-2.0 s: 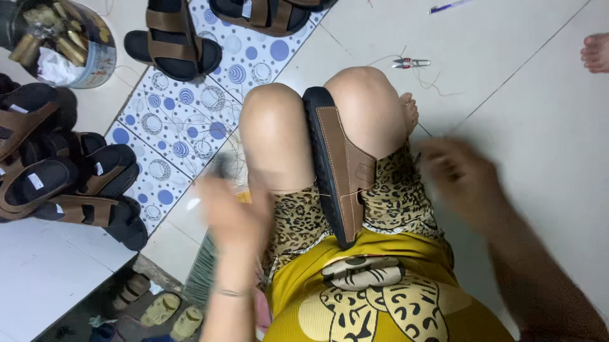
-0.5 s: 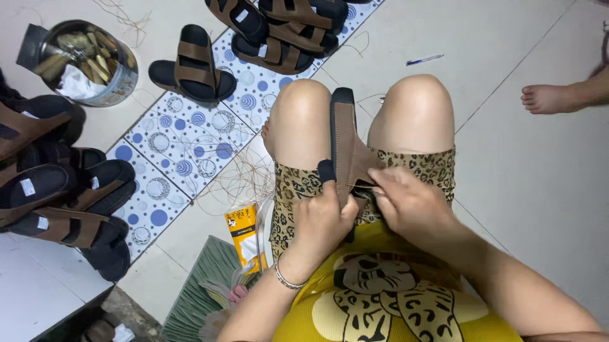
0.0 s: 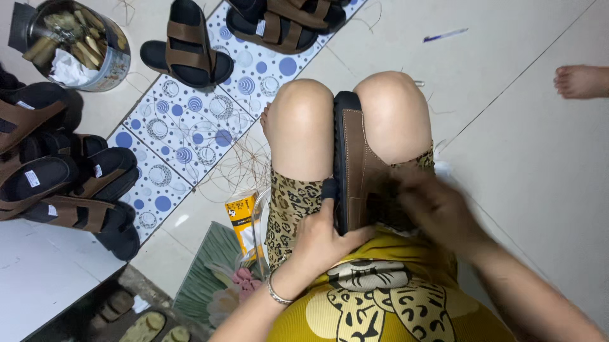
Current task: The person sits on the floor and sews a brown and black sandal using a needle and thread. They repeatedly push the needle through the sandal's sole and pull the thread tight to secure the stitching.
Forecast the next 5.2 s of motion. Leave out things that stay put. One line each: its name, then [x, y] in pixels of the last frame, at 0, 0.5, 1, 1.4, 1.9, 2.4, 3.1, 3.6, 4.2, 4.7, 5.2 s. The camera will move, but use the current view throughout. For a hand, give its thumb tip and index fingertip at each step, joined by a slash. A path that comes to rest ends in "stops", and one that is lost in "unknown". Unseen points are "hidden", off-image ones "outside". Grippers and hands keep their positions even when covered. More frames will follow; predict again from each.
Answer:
stitching awl needle: hidden [378, 193] [381, 191] [339, 183] [372, 186] [450, 188] [408, 192] [415, 188] [442, 165] [427, 187] [394, 196]
tan sewing thread: [358, 198] [356, 199] [356, 199] [352, 197] [345, 195] [376, 185] [383, 195] [379, 196] [388, 181] [371, 185] [357, 188]
left hand: [369, 234]/[339, 215] [368, 221]/[342, 213] [368, 221]/[341, 212] [368, 219]/[341, 207] [329, 195]/[337, 193] [287, 168]/[294, 163] [390, 224]/[386, 236] [393, 229]/[374, 232] [385, 253]/[355, 252] [348, 202]/[336, 190] [315, 182]/[308, 185]
right hand: [406, 192]/[397, 176] [398, 205]/[369, 184] [411, 210]/[369, 187] [366, 192]/[363, 184] [373, 191]/[357, 169] [435, 196]/[443, 205] [393, 189]/[395, 190] [382, 196]/[385, 198] [419, 170]/[426, 193] [401, 195]/[394, 207] [408, 216]/[403, 221]

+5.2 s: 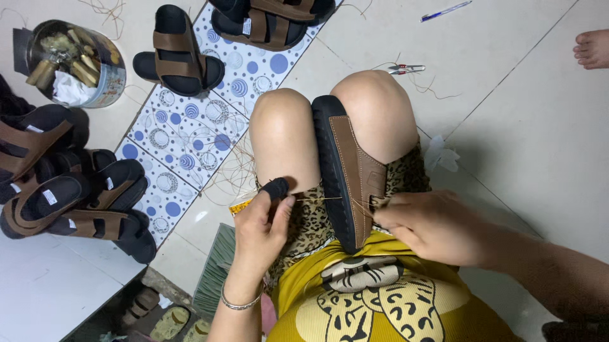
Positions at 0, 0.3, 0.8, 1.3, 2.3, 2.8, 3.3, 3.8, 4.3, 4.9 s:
stitching awl needle: [379, 202] [366, 202] hidden hidden [393, 184] [380, 186] [368, 187] [355, 189] [412, 183] [389, 184]
tan sewing thread: [339, 199] [331, 198] [355, 198] [335, 194] [340, 196] [345, 195] [345, 195] [326, 198] [355, 189] [362, 202]
left hand: [294, 196]/[287, 198] [286, 193]/[282, 196] [321, 221]/[300, 239] [277, 151]/[297, 136] [296, 185]/[289, 165] [338, 218]/[327, 169] [341, 217]/[319, 159] [312, 197]/[318, 190] [328, 197]/[309, 206] [355, 224]/[343, 226]
right hand: [394, 223]/[389, 229] [370, 223]/[367, 226] [501, 114]/[495, 129] [397, 232]/[387, 199] [393, 204]/[370, 180] [385, 201]/[355, 187] [345, 193]/[348, 191] [355, 195]/[342, 167] [403, 195]/[386, 185] [366, 196]/[377, 202]

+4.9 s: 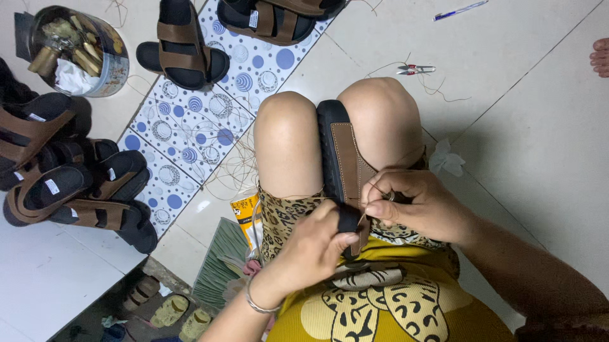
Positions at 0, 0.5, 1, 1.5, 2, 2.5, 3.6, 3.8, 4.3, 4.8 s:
brown and black sandal: [344, 173] [344, 173] [344, 173] [344, 173] [344, 173] [344, 173] [345, 173] [344, 171] [350, 173] [356, 171]
stitching awl needle: [392, 197] [372, 217] [577, 101] [405, 212] hidden hidden [382, 188] [377, 190] [363, 193] [371, 192]
tan sewing thread: [364, 213] [336, 229] [361, 197] [347, 199] [312, 175] [344, 193] [330, 197] [330, 197] [335, 201] [362, 197]
left hand: [356, 234]/[343, 235] [305, 322]/[300, 299] [323, 220]/[307, 241] [292, 163]/[315, 178] [219, 120]/[232, 127] [233, 160]/[220, 159] [343, 221]/[328, 157] [347, 220]/[325, 155] [335, 207]/[312, 202] [347, 217]/[333, 216]
right hand: [368, 208]/[379, 214] [348, 221]/[330, 218] [568, 80]/[561, 93] [400, 221]/[385, 196] [399, 173]/[394, 205] [415, 188]/[394, 164] [393, 205]/[356, 186] [410, 201]/[358, 190] [364, 197]/[355, 181] [379, 192]/[365, 178]

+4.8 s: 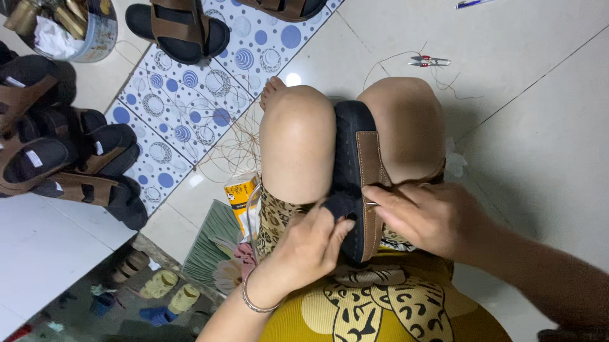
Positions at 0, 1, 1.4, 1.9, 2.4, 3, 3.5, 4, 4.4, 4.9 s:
brown and black sandal: [361, 179] [356, 183] [356, 183] [356, 183] [356, 183] [356, 183] [352, 185] [352, 183] [348, 181] [353, 183]
stitching awl needle: [375, 203] [418, 208] [390, 234] [603, 127] hidden hidden [377, 198] [386, 195] [347, 193] [368, 197]
tan sewing thread: [365, 207] [382, 216] [349, 235] [360, 205] [344, 199] [358, 197] [335, 202] stops
left hand: [348, 227]/[333, 225] [379, 244]/[350, 231] outside/[330, 322] [325, 252]/[297, 269] [256, 146]/[257, 121] [193, 138]/[173, 129] [345, 233]/[334, 164] [352, 229]/[337, 167] [351, 228]/[331, 164] [316, 197]/[318, 197]
right hand: [384, 203]/[371, 189] [387, 212]/[385, 214] [356, 232]/[343, 222] [593, 109]/[588, 94] [401, 249]/[396, 246] [488, 160]/[490, 147] [393, 212]/[364, 191] [408, 212]/[365, 190] [358, 208]/[365, 198] [371, 204]/[356, 177]

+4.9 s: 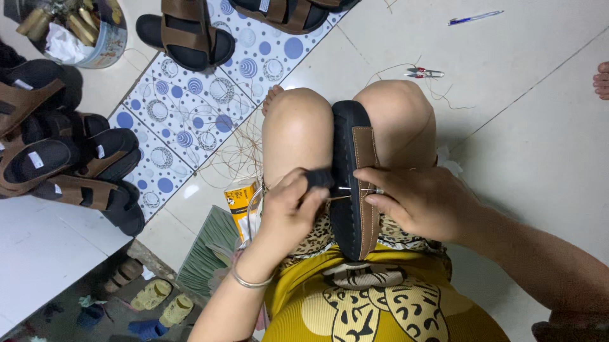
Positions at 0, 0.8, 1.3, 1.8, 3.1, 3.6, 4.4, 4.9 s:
stitching awl needle: [371, 190] [423, 191] [409, 185] hidden [482, 137] [389, 177] [377, 177] [363, 179]
tan sewing thread: [340, 198] [367, 189] [376, 185] [360, 187] [348, 184] [339, 183] stops
left hand: [320, 191]/[322, 192] [329, 205]/[306, 216] [363, 215]/[357, 220] [313, 195]/[317, 167] [221, 101]/[235, 119] [344, 213]/[327, 147] [346, 210]/[335, 146] [309, 193]/[306, 185]
right hand: [373, 198]/[359, 170] [391, 194]/[399, 201] [381, 192]/[377, 202] [411, 165]/[420, 147] [453, 121]/[451, 120] [395, 196]/[370, 175] [395, 194]/[360, 174] [370, 189]/[354, 162]

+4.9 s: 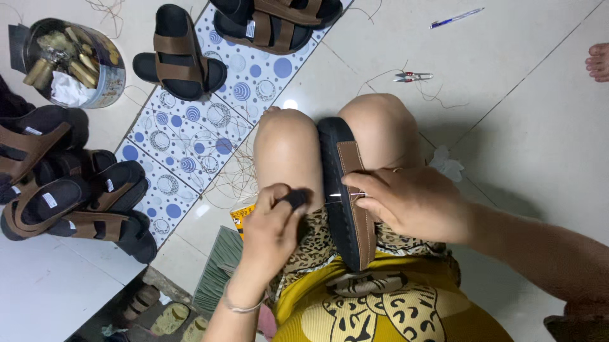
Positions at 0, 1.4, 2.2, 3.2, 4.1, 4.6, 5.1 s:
stitching awl needle: [354, 194] [396, 228] [362, 198] [402, 209] [389, 203] [381, 200] [343, 199]
tan sewing thread: [329, 202] [370, 190] [359, 211] [345, 197] [355, 203] [325, 212] [325, 212]
left hand: [305, 210]/[302, 203] [382, 233]/[329, 181] [368, 225]/[338, 201] [298, 172]/[298, 204] [225, 168]/[203, 156] [342, 238]/[326, 172] [345, 231]/[323, 167]
right hand: [362, 203]/[344, 178] [371, 244]/[353, 234] [367, 191]/[380, 197] [399, 224]/[385, 193] [430, 184]/[421, 189] [394, 212]/[359, 202] [355, 211]/[366, 200]

